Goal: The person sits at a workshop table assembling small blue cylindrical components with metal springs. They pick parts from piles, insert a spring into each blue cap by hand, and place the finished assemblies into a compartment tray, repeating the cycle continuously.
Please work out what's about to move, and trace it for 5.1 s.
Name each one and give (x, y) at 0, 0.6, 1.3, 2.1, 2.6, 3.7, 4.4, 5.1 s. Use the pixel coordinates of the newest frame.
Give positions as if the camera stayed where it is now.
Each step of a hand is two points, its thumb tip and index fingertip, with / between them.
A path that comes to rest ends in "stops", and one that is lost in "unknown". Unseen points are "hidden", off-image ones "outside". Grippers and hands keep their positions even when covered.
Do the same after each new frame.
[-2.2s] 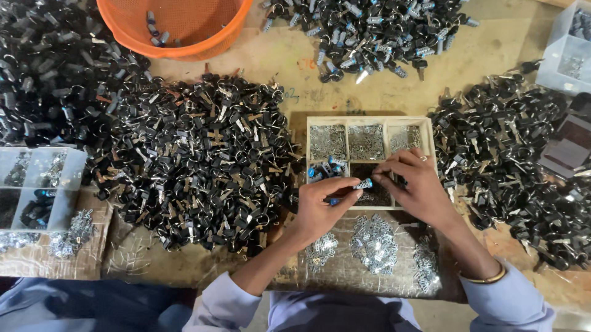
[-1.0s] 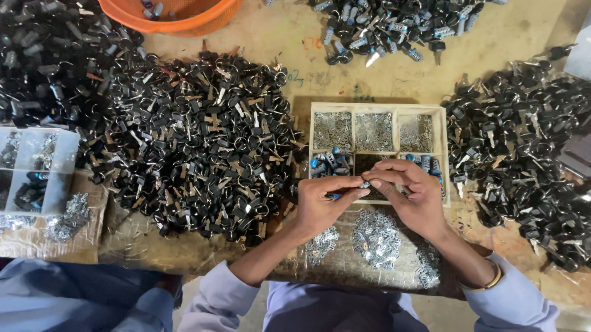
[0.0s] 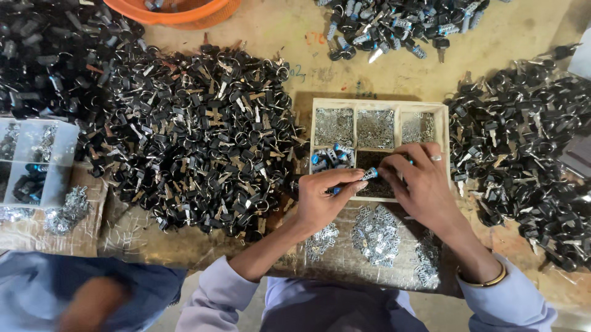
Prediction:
right hand: (384, 173)/(384, 165) (374, 184)/(373, 173) (373, 187)/(370, 179) (377, 182)/(371, 173) (377, 183)/(367, 171) (368, 182)/(366, 173) (377, 187)/(375, 173) (389, 194)/(377, 179)

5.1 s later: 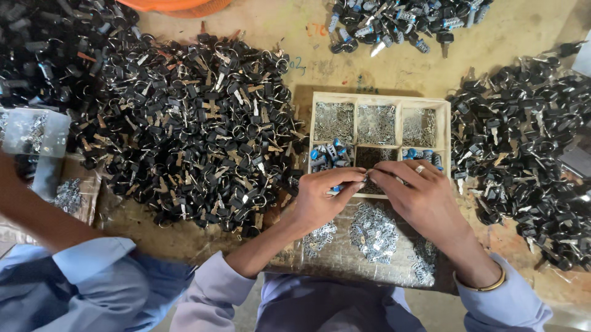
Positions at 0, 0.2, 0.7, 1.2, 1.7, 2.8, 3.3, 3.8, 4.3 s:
blue-capped metal lock cylinder: (367, 174) (367, 174) (367, 176) (369, 176) (366, 174) (356, 159) (360, 156) (359, 162) (353, 217)
left hand: (359, 185)/(361, 174) (359, 184)/(361, 173) (359, 184)/(361, 173) (359, 184)/(361, 174) (358, 182)/(359, 171) (353, 165)/(354, 155) (351, 164)/(352, 153) (353, 169)/(353, 159) (347, 222)/(345, 212)
right hand: (389, 190)/(377, 175) (381, 187)/(372, 174) (377, 182)/(373, 171) (383, 176)/(380, 167) (376, 176)/(373, 168) (365, 161)/(362, 152) (375, 159)/(360, 146) (426, 194)/(426, 184) (408, 261)/(417, 251)

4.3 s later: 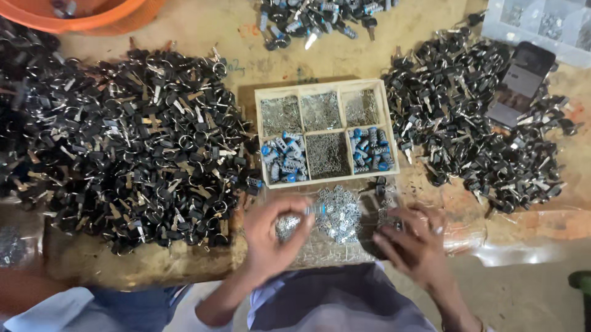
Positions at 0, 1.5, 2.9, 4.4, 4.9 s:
blue-capped metal lock cylinder: (316, 209) (324, 258) (328, 260) (325, 259) (329, 261)
left hand: (311, 215)/(307, 205) (318, 272)/(316, 262) (323, 273)/(321, 262) (320, 271)/(317, 258) (322, 275)/(324, 266)
right hand: (378, 241)/(384, 230) (332, 270)/(328, 259) (337, 269)/(340, 259) (337, 268)/(336, 259) (335, 275)/(337, 259)

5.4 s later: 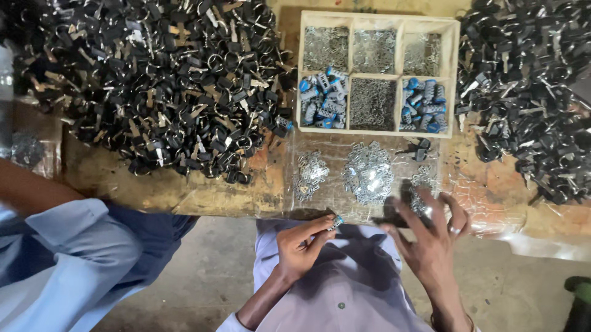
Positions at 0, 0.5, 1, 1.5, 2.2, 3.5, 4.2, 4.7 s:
blue-capped metal lock cylinder: (335, 223) (329, 216) (337, 215) (324, 215) (316, 215) (316, 215) (327, 212) (346, 222)
left hand: (329, 231)/(329, 221) (324, 225)/(323, 213) (334, 224)/(332, 211) (318, 225)/(316, 216) (313, 226)/(309, 214) (313, 226)/(308, 211) (321, 225)/(322, 215) (341, 232)/(343, 225)
right hand: (384, 229)/(396, 207) (363, 231)/(367, 227) (350, 222)/(348, 216) (336, 220)/(333, 206) (339, 229)/(335, 214) (347, 228)/(343, 216) (333, 225)/(337, 214) (351, 234)/(352, 221)

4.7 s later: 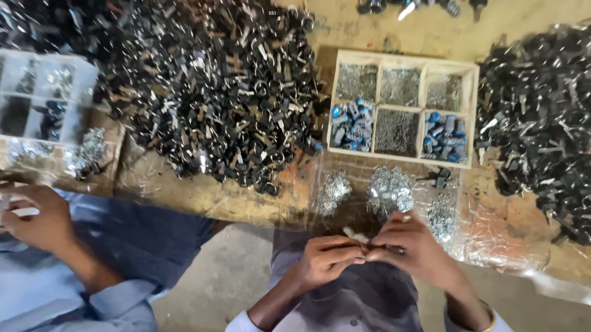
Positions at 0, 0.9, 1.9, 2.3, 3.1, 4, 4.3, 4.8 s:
blue-capped metal lock cylinder: (364, 247) (355, 228) hidden hidden hidden hidden hidden hidden
blue-capped metal lock cylinder: hidden hidden hidden hidden hidden (399, 127) (379, 138) (381, 138)
black-headed keys on a ring: (439, 178) (379, 226) hidden hidden hidden hidden hidden hidden
left hand: (358, 257)/(361, 250) (349, 228)/(350, 222) (363, 220)/(363, 212) (398, 136)/(400, 128) (416, 117)/(429, 111) (395, 141)/(408, 120) (381, 147)/(386, 131) (379, 146)/(380, 130)
right hand: (368, 260)/(370, 247) (366, 230)/(365, 222) (473, 167)/(480, 148) (479, 181)/(491, 163) (525, 190)/(532, 186) (432, 185)/(437, 173) (435, 189)/(434, 174) (394, 150)/(397, 139)

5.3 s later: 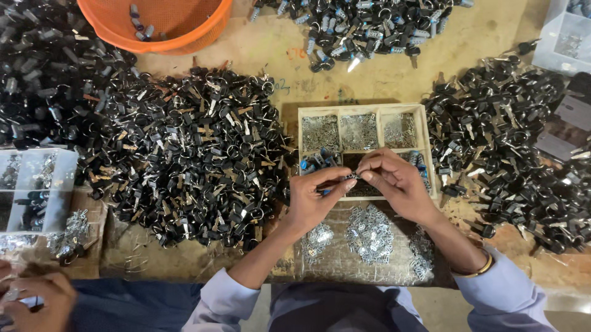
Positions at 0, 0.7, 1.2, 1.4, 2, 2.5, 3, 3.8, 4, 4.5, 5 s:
blue-capped metal lock cylinder: (351, 176) (356, 179) (357, 175) (358, 176) (355, 180) (355, 182) (358, 189) (362, 187) (359, 185) stops
left hand: (351, 184)/(348, 170) (355, 187)/(352, 172) (356, 186)/(351, 171) (356, 187)/(353, 173) (356, 188)/(349, 175) (356, 189)/(351, 177) stops
right hand: (365, 176)/(360, 170) (364, 178)/(360, 169) (368, 180)/(370, 171) (371, 177)/(367, 168) (366, 182)/(361, 172) (364, 184)/(360, 175) (369, 190)/(364, 186) (390, 178)/(385, 170) (408, 174)/(407, 164) (374, 175)/(378, 172) (370, 188)/(365, 179)

